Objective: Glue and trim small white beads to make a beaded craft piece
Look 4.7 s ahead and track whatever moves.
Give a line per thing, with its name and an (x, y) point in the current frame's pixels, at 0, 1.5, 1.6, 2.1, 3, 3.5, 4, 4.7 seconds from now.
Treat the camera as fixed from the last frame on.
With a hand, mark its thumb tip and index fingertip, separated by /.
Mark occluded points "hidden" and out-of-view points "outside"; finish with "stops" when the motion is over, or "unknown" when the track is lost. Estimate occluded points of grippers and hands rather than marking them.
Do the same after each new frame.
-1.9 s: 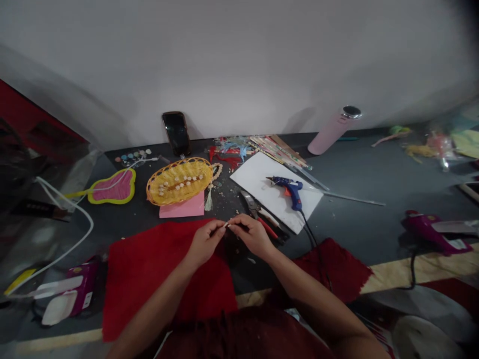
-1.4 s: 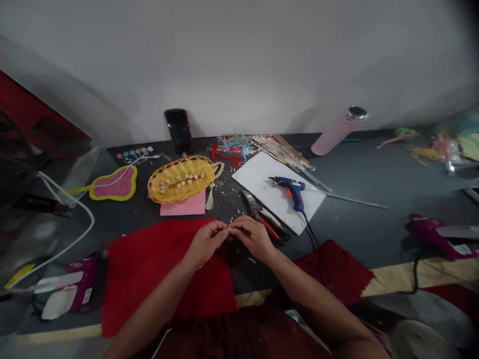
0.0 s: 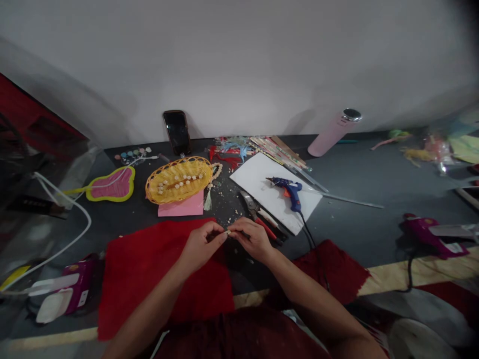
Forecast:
red-handled pliers: (258, 220) (258, 220) (258, 220) (258, 220) (258, 220) (261, 219) (237, 216) (233, 217)
short thin wooden stick: (227, 232) (227, 234) (227, 234) (227, 233) (212, 221) (212, 220) (204, 216) (205, 203)
left hand: (225, 235)/(225, 236) (225, 235)/(225, 237) (225, 235)/(225, 237) (224, 235)/(223, 237) (211, 220)/(212, 226) (211, 220)/(212, 226) (204, 216)/(205, 222) (207, 205)/(208, 208)
right hand: (231, 234)/(227, 231) (231, 235)/(229, 233) (231, 235)/(229, 233) (231, 234)/(227, 232) (255, 223)/(255, 219) (264, 221)/(265, 219) (238, 231)/(232, 223) (241, 229)/(233, 220)

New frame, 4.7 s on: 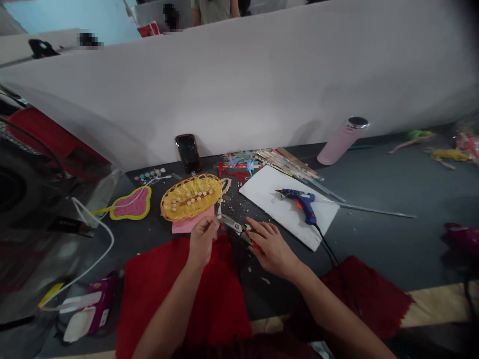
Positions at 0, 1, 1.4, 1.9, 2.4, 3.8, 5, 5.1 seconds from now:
red-handled pliers: (245, 233) (246, 241) (247, 242) (247, 243) (248, 239) (249, 244) stops
short thin wooden stick: (216, 219) (220, 227) (220, 227) (219, 230) (222, 226) (220, 234) stops
left hand: (218, 222)/(219, 224) (221, 229)/(224, 228) (221, 231)/(224, 234) (225, 232)/(221, 237) (225, 231)/(225, 229) (225, 240)/(222, 241) stops
right hand: (254, 246)/(245, 236) (257, 251)/(243, 228) (256, 249)/(243, 231) (259, 250)/(243, 230) (258, 246)/(246, 227) (264, 249)/(244, 230) stops

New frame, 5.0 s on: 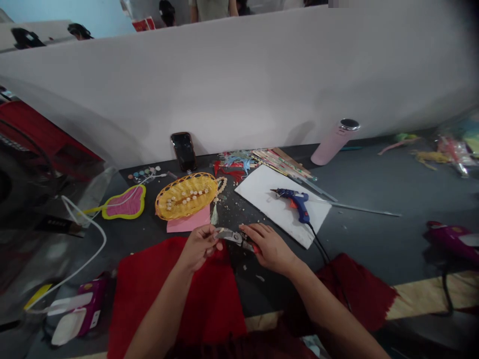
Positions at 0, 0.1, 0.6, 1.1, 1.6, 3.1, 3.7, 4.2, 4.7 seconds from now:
left hand: (222, 236)/(216, 238) (221, 237)/(215, 239) (220, 230)/(218, 233) (221, 238)/(216, 241) (220, 237)/(216, 240) (221, 229)/(222, 229) (224, 236)/(218, 238) (221, 231)/(219, 234) (222, 235)/(220, 239)

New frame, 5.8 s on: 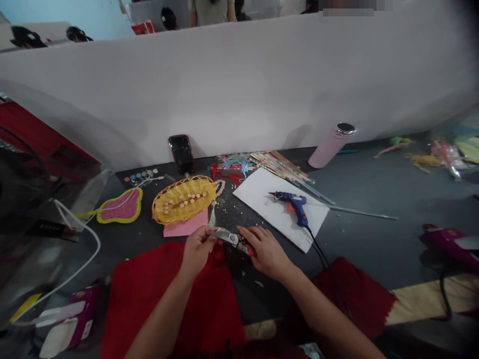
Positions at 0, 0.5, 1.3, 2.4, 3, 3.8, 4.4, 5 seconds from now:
left hand: (218, 236)/(217, 240) (220, 241)/(215, 243) (217, 235)/(218, 236) (216, 236)/(215, 240) (219, 240)/(215, 243) (219, 238)/(217, 241) (218, 246)/(214, 248) (218, 237)/(215, 240)

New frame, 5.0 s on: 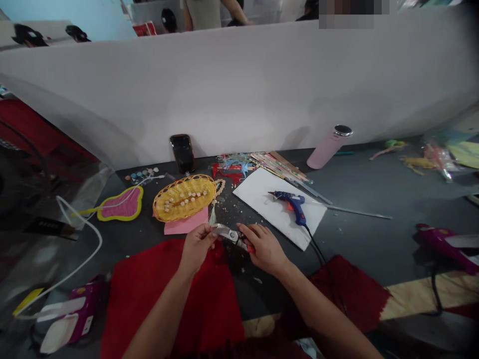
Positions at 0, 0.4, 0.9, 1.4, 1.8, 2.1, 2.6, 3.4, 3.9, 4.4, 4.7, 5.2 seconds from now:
short thin wooden stick: (213, 227) (213, 236) (211, 233) (213, 227) (212, 229) (212, 229) (212, 234) (211, 235) (211, 231) (211, 232) (214, 240) (221, 248)
left hand: (218, 233)/(215, 236) (220, 241)/(214, 244) (218, 239)/(215, 240) (217, 232)/(217, 228) (216, 233)/(218, 229) (216, 234)/(217, 233) (219, 238)/(213, 241) (219, 239)/(214, 243) (217, 234)/(214, 238) (219, 238)/(215, 240) (216, 247)/(218, 246) (223, 242)/(221, 248)

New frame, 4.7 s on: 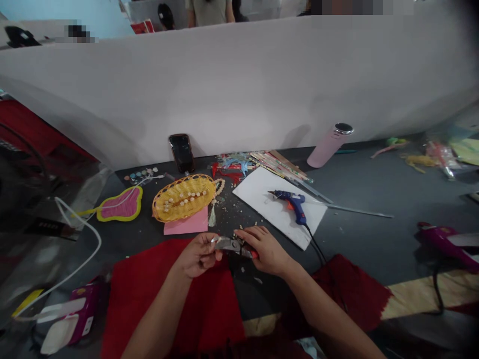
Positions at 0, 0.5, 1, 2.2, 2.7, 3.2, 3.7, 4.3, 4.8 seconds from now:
red-handled pliers: (242, 248) (239, 246) (247, 226) (255, 219) stops
short thin wooden stick: (213, 240) (221, 248) (216, 231) (214, 231) (225, 232) (221, 225) (221, 225) (234, 232) (235, 233)
left hand: (216, 247)/(218, 246) (223, 242)/(221, 248) (217, 229)/(217, 234) (218, 235)/(219, 233) (233, 237)/(231, 231) (230, 227)/(229, 228) (230, 229)/(228, 225) (233, 233)/(236, 232) (235, 234)/(238, 239)
right hand: (254, 252)/(235, 232) (252, 249)/(238, 233) (253, 233)/(251, 215) (238, 237)/(238, 237) (238, 233)/(237, 237) (248, 228)/(244, 226) (244, 229)/(239, 226) (242, 231)/(238, 233) (240, 233)/(237, 235)

